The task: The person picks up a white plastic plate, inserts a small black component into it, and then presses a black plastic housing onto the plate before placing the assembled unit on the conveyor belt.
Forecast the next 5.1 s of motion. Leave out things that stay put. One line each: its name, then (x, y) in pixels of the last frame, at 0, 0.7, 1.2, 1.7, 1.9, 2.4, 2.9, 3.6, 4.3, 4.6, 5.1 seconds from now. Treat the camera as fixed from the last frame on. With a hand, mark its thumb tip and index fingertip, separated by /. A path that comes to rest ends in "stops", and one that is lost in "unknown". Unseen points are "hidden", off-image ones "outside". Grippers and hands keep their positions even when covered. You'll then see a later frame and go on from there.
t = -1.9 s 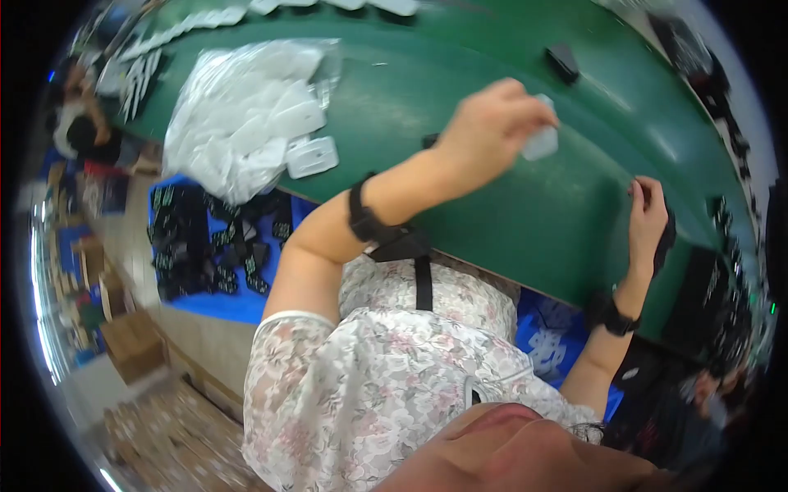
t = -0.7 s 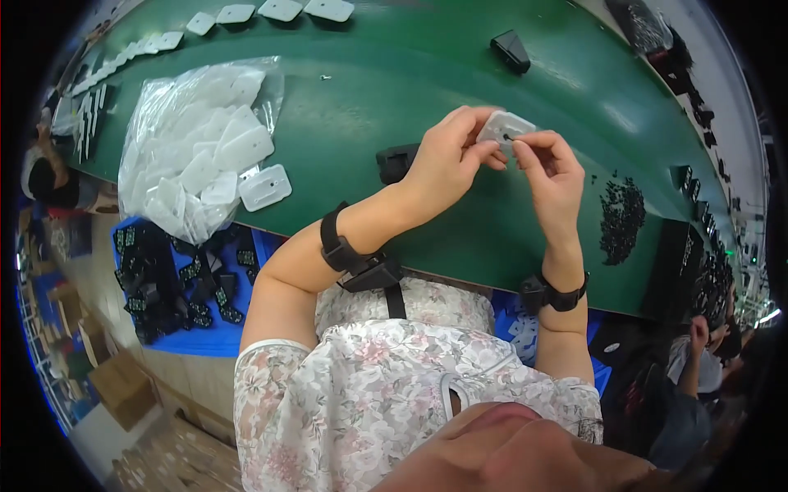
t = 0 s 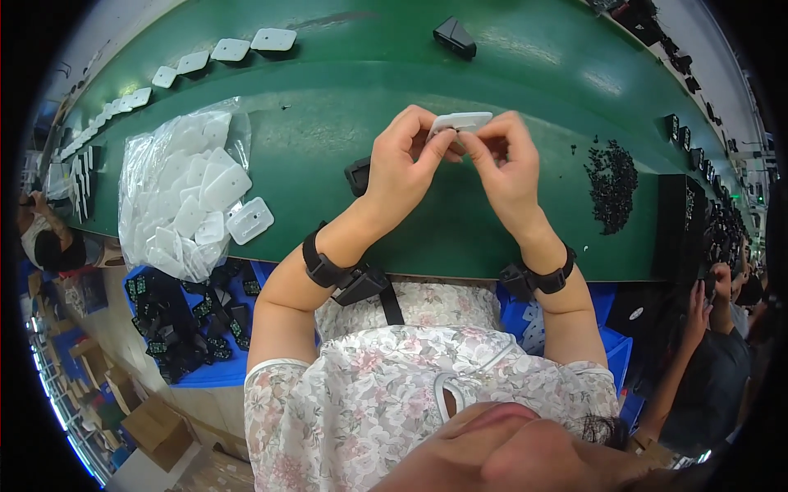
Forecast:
white plastic plate: (461, 123) (418, 107) (385, 104) (431, 115) (434, 119) (442, 122) (442, 119) (427, 116) (459, 125) (453, 133) (436, 139)
small black pin: (457, 130) (411, 105) (412, 106) (413, 107) (417, 109) (424, 113) (422, 110) (433, 115) (444, 119) hidden hidden
black plastic housing: (456, 38) (456, 38) (473, 46) (479, 114) (480, 141) (489, 133) (484, 122) (497, 129) (510, 135) (490, 132) (450, 129)
left hand: (448, 134)/(448, 133) (391, 95)/(399, 93) (390, 91)/(374, 77) (389, 116)/(402, 81) (387, 109)/(408, 79) (403, 115)/(419, 91) (408, 115)/(419, 93) (390, 118)/(406, 95) (421, 125)/(436, 100) (433, 135)/(445, 107) (417, 120)/(450, 110)
right hand: (463, 136)/(475, 131) (450, 91)/(446, 83) (487, 51)/(472, 23) (477, 122)/(497, 107) (447, 143)/(481, 116) (467, 132)/(475, 111) (460, 118)/(470, 99) (466, 136)/(472, 118) (493, 141)/(509, 120) (490, 141)/(502, 113) (469, 139)/(471, 110)

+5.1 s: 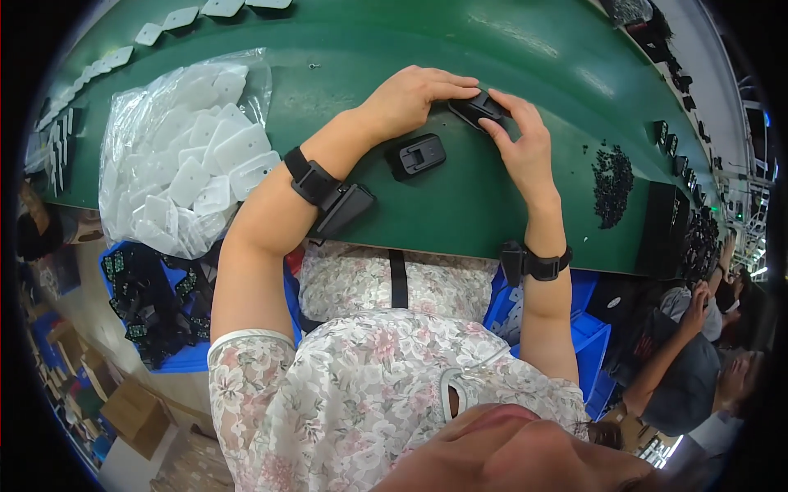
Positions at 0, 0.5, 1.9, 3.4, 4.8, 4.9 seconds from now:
white plastic plate: (465, 117) hidden outside outside stops
black plastic housing: (479, 109) (480, 110) hidden outside stops
white plastic plate: (255, 175) (255, 175) (255, 175) (300, 128) (500, 153) (497, 143)
black plastic housing: (416, 155) (416, 155) (416, 155) (458, 112) (489, 98) (489, 98)
left hand: (436, 94)/(473, 89) (441, 108)/(471, 95) outside (294, 145)/(304, 121) (486, 133)/(496, 122) (480, 126)/(492, 117)
right hand: (488, 120)/(494, 93) (486, 120)/(492, 92) (502, 95)/(501, 79) (468, 127)/(473, 93) (611, 149)/(617, 156) (607, 134)/(612, 144)

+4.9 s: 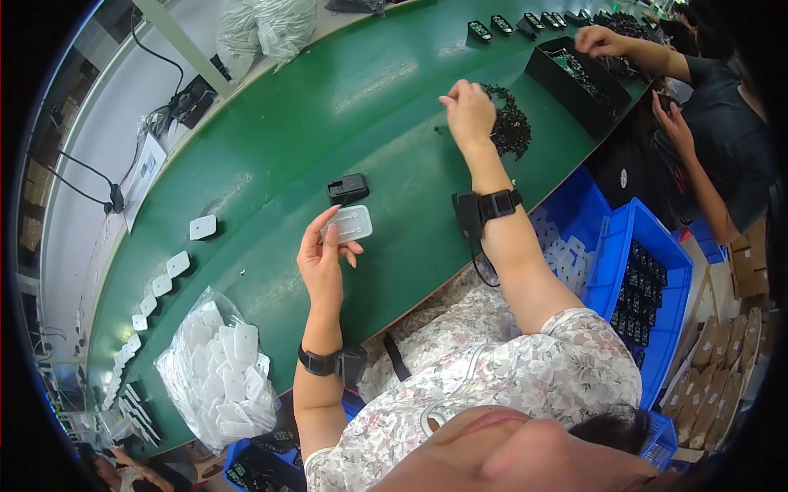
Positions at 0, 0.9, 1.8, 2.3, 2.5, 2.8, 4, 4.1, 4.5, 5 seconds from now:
white plastic plate: (348, 224) (350, 212) (350, 218) (338, 203) (337, 205) (337, 210) (329, 222) (341, 222) (335, 231) (335, 222)
small black pin: hidden (344, 192) (334, 211) (333, 212) (336, 215) (333, 217) (327, 222) (339, 221) hidden hidden
black plastic housing: (348, 188) (348, 188) (348, 188) (348, 188) (348, 188) (348, 188) (382, 162) (385, 160) (343, 207) (347, 216)
left hand: (333, 224)/(337, 209) (331, 224)/(331, 208) (334, 219)/(335, 211) (334, 221)/(333, 215) (335, 222)/(331, 220) (329, 223)/(332, 223) (336, 239)/(312, 213) (337, 236)/(325, 208) (315, 236)/(308, 205) (318, 250)/(324, 217)
right hand: (443, 96)/(455, 95) (349, 189)/(348, 184) (342, 201)/(342, 196) (338, 211)/(343, 207) (337, 212)/(341, 209) (339, 200)/(338, 180) (387, 170)/(366, 150) (390, 166)/(370, 147) (355, 212)/(332, 194) (351, 222)/(327, 208)

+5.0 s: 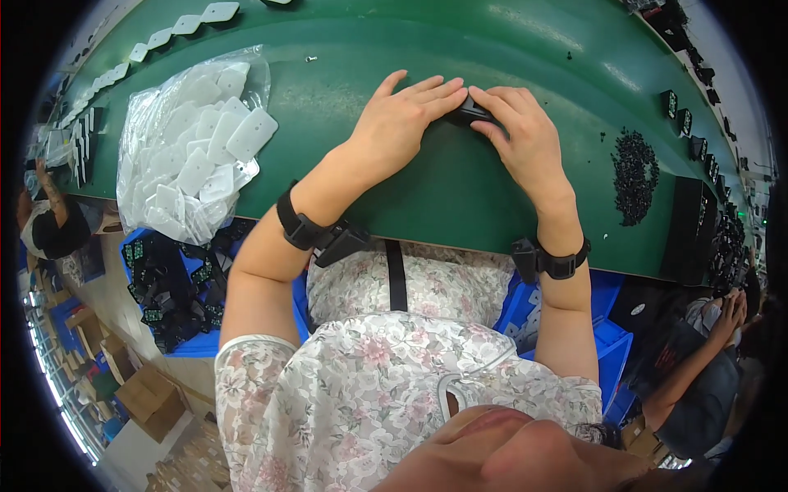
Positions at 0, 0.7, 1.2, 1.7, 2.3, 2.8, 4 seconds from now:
white plastic plate: (477, 109) (490, 100) (491, 106) (493, 106) outside outside outside
black plastic housing: (472, 109) (488, 78) (484, 88) (514, 92) (402, 26) outside outside
left hand: (420, 111)/(460, 91) (478, 95)/(473, 80) (489, 107)/(477, 90) (483, 107)/(478, 74) outside outside (364, 81)/(366, 75)
right hand: (481, 122)/(477, 89) (506, 87)/(499, 64) (518, 84)/(500, 72) (498, 100)/(494, 69) (511, 85)/(518, 55) (520, 80)/(520, 54) (617, 134)/(623, 139)

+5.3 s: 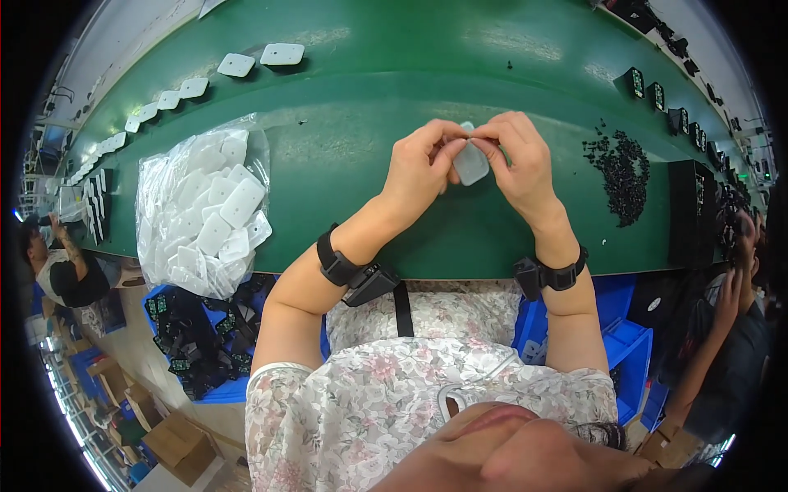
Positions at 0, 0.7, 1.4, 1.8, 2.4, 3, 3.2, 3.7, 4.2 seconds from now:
white plastic plate: (469, 156) (472, 128) (489, 137) (416, 136) (468, 142) (471, 157) (455, 163) (464, 155) (473, 148)
small black pin: hidden (466, 136) (456, 140) (399, 135) (446, 146) (472, 152) hidden hidden hidden
black plastic housing: (632, 82) (632, 82) (632, 82) (632, 82) (572, 59) (512, 149) (472, 154) (464, 154) (473, 135)
left hand: (458, 148)/(462, 138) (462, 140)/(459, 137) (448, 137)/(454, 139) (390, 110)/(391, 112) (431, 163)/(444, 127) (454, 161)/(471, 131) (437, 150)/(460, 118) (437, 168)/(462, 143) (458, 150)/(455, 122)
right hand: (480, 134)/(484, 129) (472, 137)/(478, 141) (464, 142)/(477, 137) (537, 64)/(555, 49) (553, 64)/(567, 43) (524, 166)/(527, 138) (494, 167)/(489, 138) (487, 170)/(476, 142) (482, 134)/(478, 110)

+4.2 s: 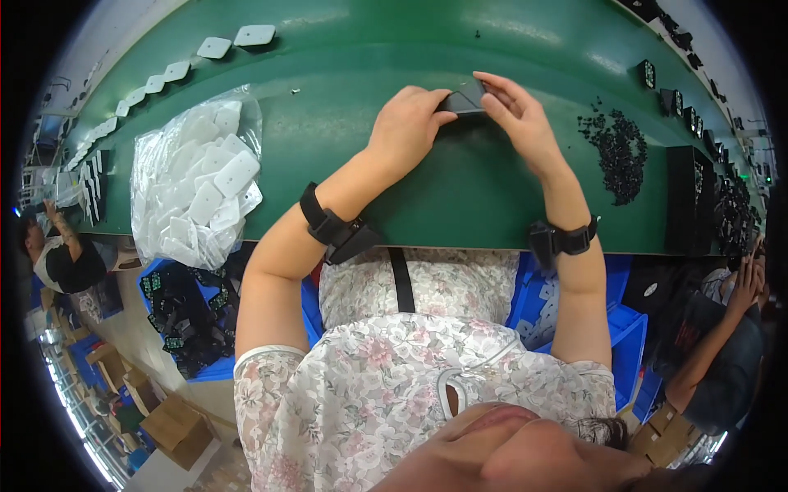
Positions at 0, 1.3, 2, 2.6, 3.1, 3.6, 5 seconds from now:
white plastic plate: (465, 111) (317, 16) (301, 20) (277, 38) stops
black plastic housing: (465, 97) hidden hidden (209, 129) (209, 129) (209, 129) hidden
left hand: (452, 118)/(450, 91) (316, 14)/(301, 24) (296, 23)/(266, 36) (405, 341)/(402, 349) (381, 385)/(367, 381) (258, 254)/(252, 240) (286, 246)/(279, 242)
right hand: (477, 102)/(474, 79) (475, 79)/(470, 64) (471, 80)/(464, 74) (475, 82)/(467, 76) (470, 89)/(461, 84) stops

